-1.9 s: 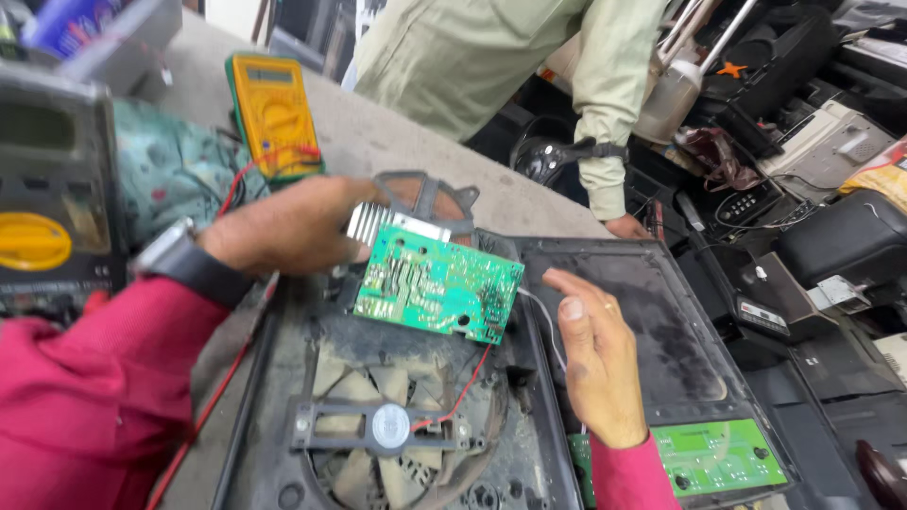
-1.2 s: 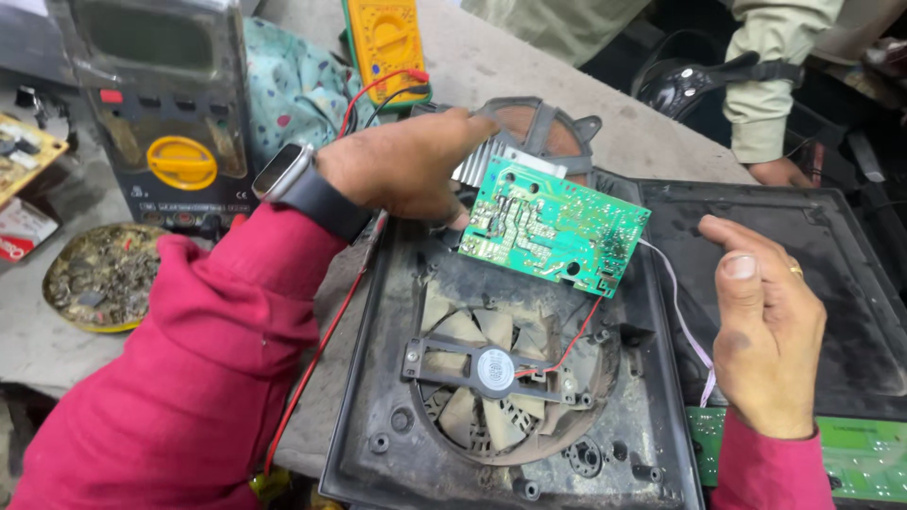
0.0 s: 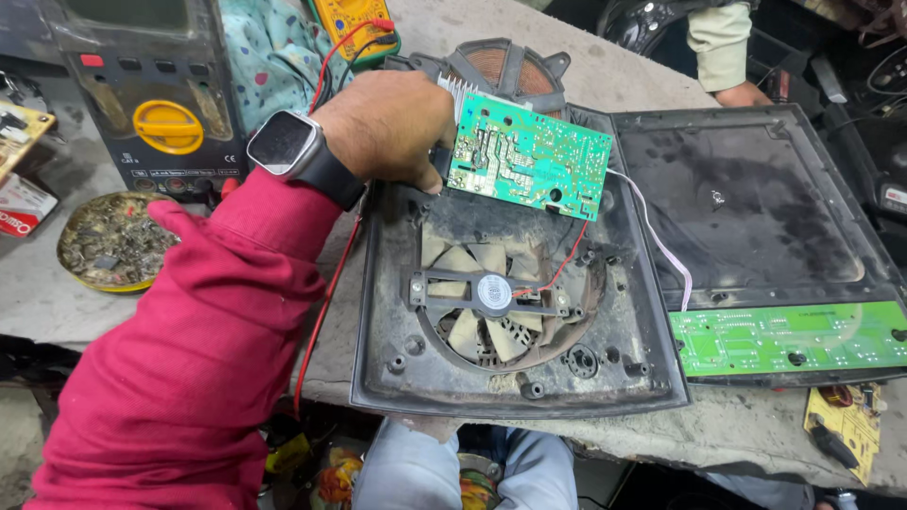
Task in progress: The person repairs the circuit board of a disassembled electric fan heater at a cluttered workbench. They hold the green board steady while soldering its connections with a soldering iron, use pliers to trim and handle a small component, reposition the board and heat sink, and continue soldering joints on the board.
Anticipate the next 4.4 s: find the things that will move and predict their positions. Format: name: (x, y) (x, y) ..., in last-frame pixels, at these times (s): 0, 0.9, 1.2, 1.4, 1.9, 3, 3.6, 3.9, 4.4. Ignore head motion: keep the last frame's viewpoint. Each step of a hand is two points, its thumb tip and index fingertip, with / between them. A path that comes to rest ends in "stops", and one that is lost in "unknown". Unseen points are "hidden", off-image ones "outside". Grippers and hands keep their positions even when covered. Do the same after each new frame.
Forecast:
soldering iron with blue-grey handle: hidden (674, 209) (617, 201) (602, 200) (596, 204) (565, 224) (586, 224) (580, 236) (588, 225)
left hand: (428, 192)/(442, 153) (428, 169)/(436, 140) (426, 174)/(440, 138) stops
right hand: outside/(896, 427) (680, 221)/(686, 206) (620, 205)/(626, 193) (605, 208)/(612, 188) (598, 221)/(608, 197) (562, 246)/(580, 212) (583, 245)/(609, 223) (581, 256)/(605, 233) (591, 242)/(606, 223)

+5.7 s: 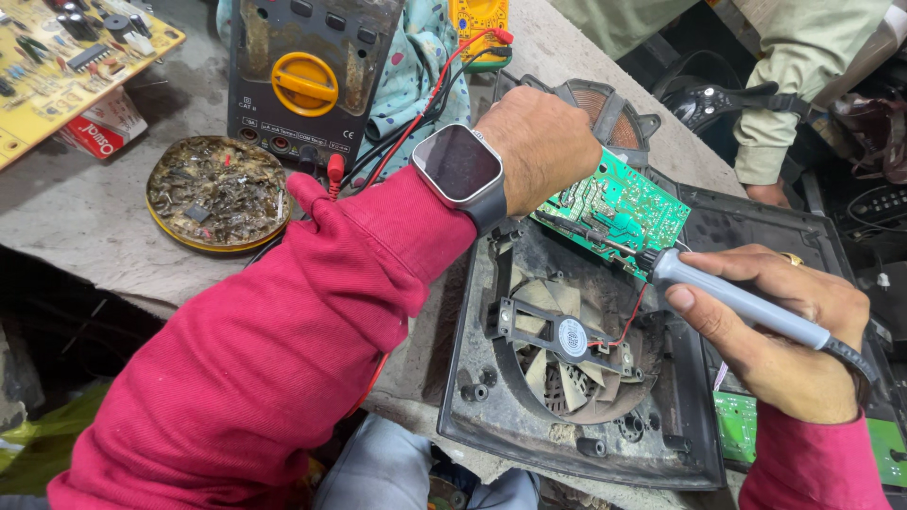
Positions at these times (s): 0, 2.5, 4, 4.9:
soldering iron with blue-grey handle: (676, 271) outside outside outside
black box capacitor: hidden outside (756, 504) outside
right hand: (675, 294)/(691, 262) outside outside outside

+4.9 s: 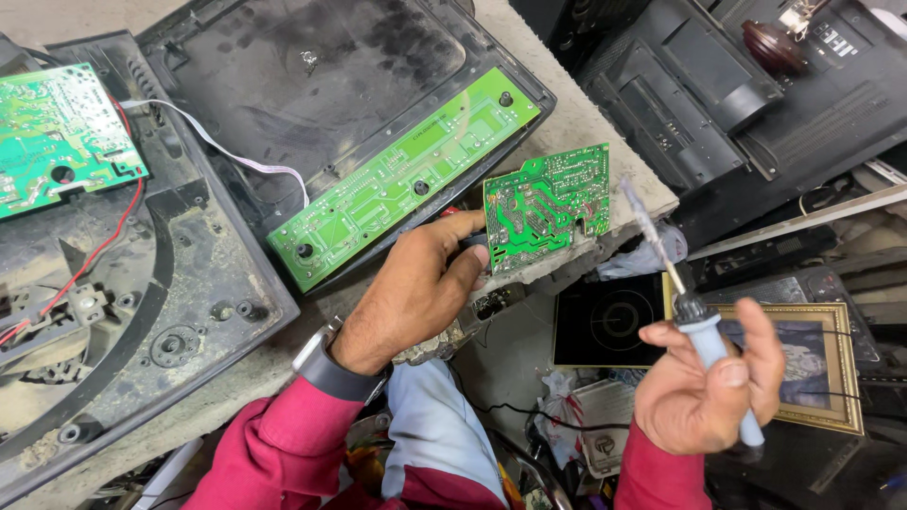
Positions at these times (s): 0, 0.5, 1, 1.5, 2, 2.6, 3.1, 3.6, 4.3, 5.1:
soldering iron with blue-grey handle: (700, 330) (627, 338) (637, 323) (637, 325) (639, 322) (638, 323) (643, 318) stops
left hand: (482, 257)/(505, 217) (482, 260)/(504, 215) (478, 260)/(509, 211) (481, 259)/(502, 208) (481, 259)/(502, 205) (478, 261)/(501, 204) (476, 261)/(502, 205) (478, 260)/(500, 197) stops
right hand: (733, 370)/(736, 319) (651, 363)/(642, 323) (667, 348)/(654, 308) (660, 351)/(656, 313) (673, 347)/(661, 307) (666, 349)/(660, 310) (680, 341)/(666, 305) stops

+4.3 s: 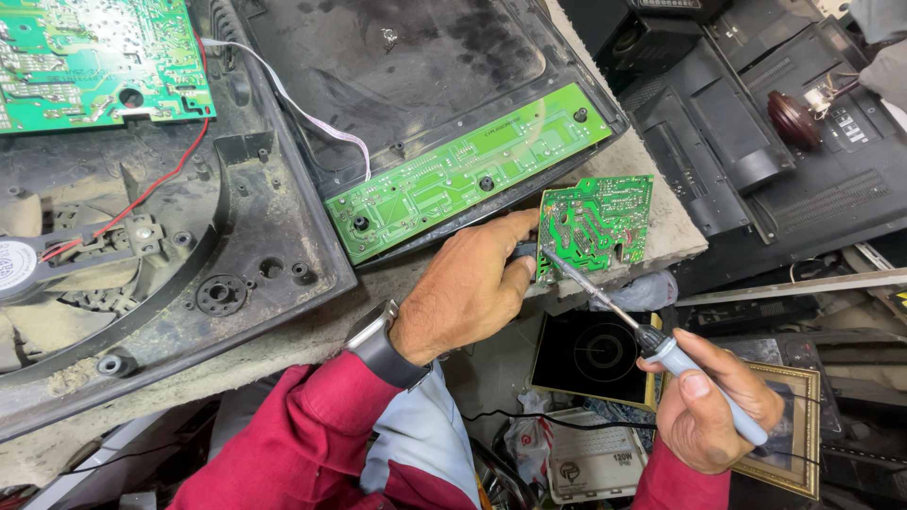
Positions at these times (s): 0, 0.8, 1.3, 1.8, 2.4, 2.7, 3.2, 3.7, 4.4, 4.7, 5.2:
soldering iron with blue-grey handle: (666, 351) (666, 352) (661, 352) (660, 355) (657, 362) (653, 364) (647, 365) (638, 353) (646, 294) (630, 281) (639, 278)
black box capacitor: (526, 251) (525, 251) (524, 254) (524, 254) (524, 253) (522, 256) (520, 254) (517, 270) (515, 276) (515, 261) (522, 262)
left hand: (526, 267)/(560, 209) (526, 266)/(560, 208) (526, 271)/(559, 211) (523, 273)/(556, 209) (522, 259)/(558, 211) (520, 261)/(553, 211) (517, 259)/(546, 211) (495, 251)/(524, 198) (513, 253)/(503, 230) (519, 268)/(515, 221) (524, 272)/(514, 252)
right hand: (696, 380)/(689, 345) (696, 378)/(689, 345) (693, 380)/(684, 344) (686, 383)/(686, 346) (680, 390)/(685, 354) (673, 395)/(679, 356) (667, 396)/(674, 358) (664, 385)/(662, 349) (617, 342)/(650, 292) (570, 298)/(633, 276) (578, 302)/(644, 281)

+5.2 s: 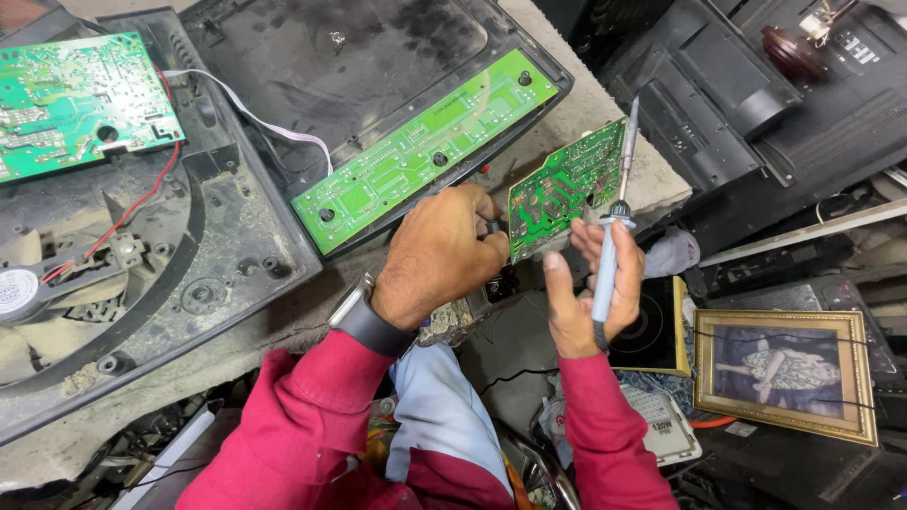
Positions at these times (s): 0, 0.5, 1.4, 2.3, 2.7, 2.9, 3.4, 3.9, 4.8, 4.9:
soldering iron with blue-grey handle: (616, 227) (620, 371) (610, 362) (610, 357) (609, 357) (612, 353) (612, 356) (613, 356) (606, 366) (606, 366)
right hand: (561, 261)/(621, 228) (640, 393)/(643, 356) (625, 382)/(629, 347) (617, 379)/(626, 343) (619, 381)/(629, 346) (623, 377)/(633, 341) (624, 378)/(632, 342) (630, 376)/(637, 340) (621, 392)/(633, 354) (623, 392)/(633, 352)

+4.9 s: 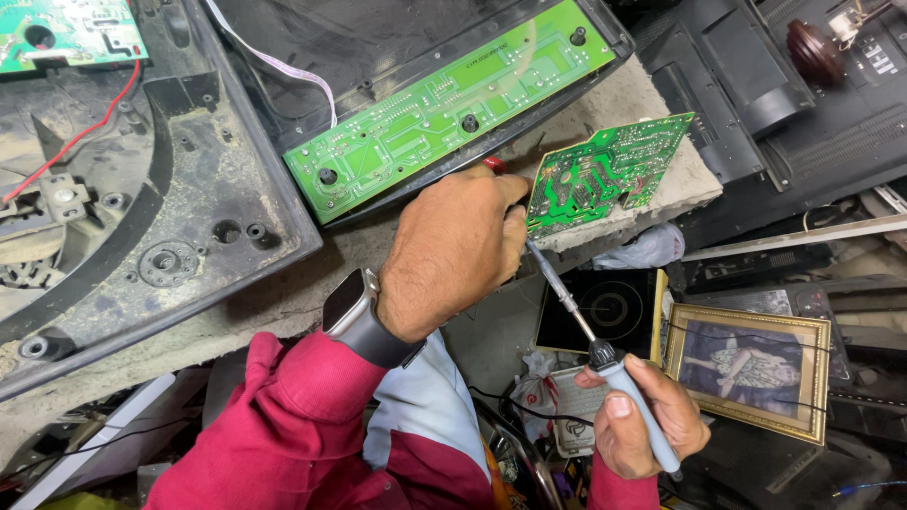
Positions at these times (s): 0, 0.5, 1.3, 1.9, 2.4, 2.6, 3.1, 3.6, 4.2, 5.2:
soldering iron with blue-grey handle: (611, 368) (611, 369) (611, 365) (610, 359) (618, 349) (616, 348) (624, 351) (667, 348) (655, 348) (662, 297)
small green and yellow circuit board: (605, 174) (604, 173) (607, 172) (602, 172) (591, 163) (591, 165) (580, 168) (566, 168) stops
black box capacitor: hidden hidden hidden (505, 220) (509, 226) (511, 229) (514, 240) (517, 254) (471, 250) (457, 255)
left hand: (518, 215)/(521, 200) (518, 217)/(520, 200) (521, 213)/(501, 208) (521, 243)/(496, 211) (535, 240)/(480, 230) (506, 247)/(500, 213) (469, 236)/(490, 208) (468, 290)/(515, 242) (481, 279)/(475, 250) (461, 284)/(454, 225)
right hand: (625, 396)/(643, 358) (624, 395)/(640, 356) (626, 391)/(641, 352) (624, 385)/(634, 343) (633, 373)/(639, 333) (631, 371)/(638, 333) (644, 378)/(648, 336) (697, 396)/(699, 344) (685, 387)/(684, 340) (726, 306)/(686, 296)

